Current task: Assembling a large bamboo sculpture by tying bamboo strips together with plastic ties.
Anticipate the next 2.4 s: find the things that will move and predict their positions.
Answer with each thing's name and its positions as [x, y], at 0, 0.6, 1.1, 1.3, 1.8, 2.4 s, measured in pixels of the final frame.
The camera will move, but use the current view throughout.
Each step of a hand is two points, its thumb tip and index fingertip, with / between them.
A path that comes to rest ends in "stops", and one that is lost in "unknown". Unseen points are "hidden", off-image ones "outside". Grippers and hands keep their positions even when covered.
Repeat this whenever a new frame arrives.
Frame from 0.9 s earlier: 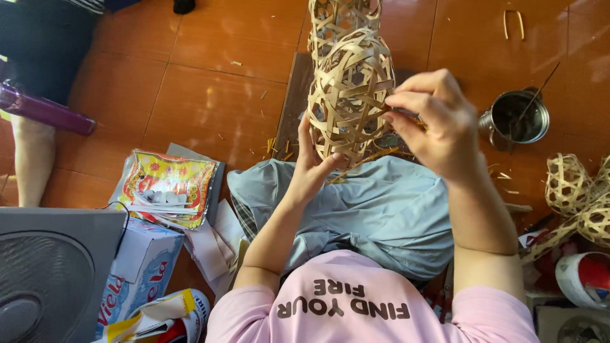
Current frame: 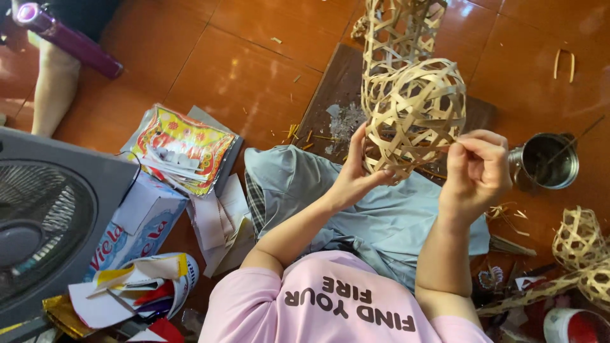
woven bamboo sculpture: [412, 97] [396, 94] [404, 95] [408, 97] [409, 103] [420, 114]
left hand: [391, 172]/[369, 121] [378, 168]/[359, 119] [388, 171]/[365, 121] [395, 174]/[370, 123] [390, 182]/[368, 129] [391, 184]/[374, 133]
right hand: [456, 142]/[460, 146] [447, 148]/[439, 137] [455, 134]/[460, 137] [461, 134]/[470, 133] [460, 140]/[470, 142] [467, 150]/[474, 150]

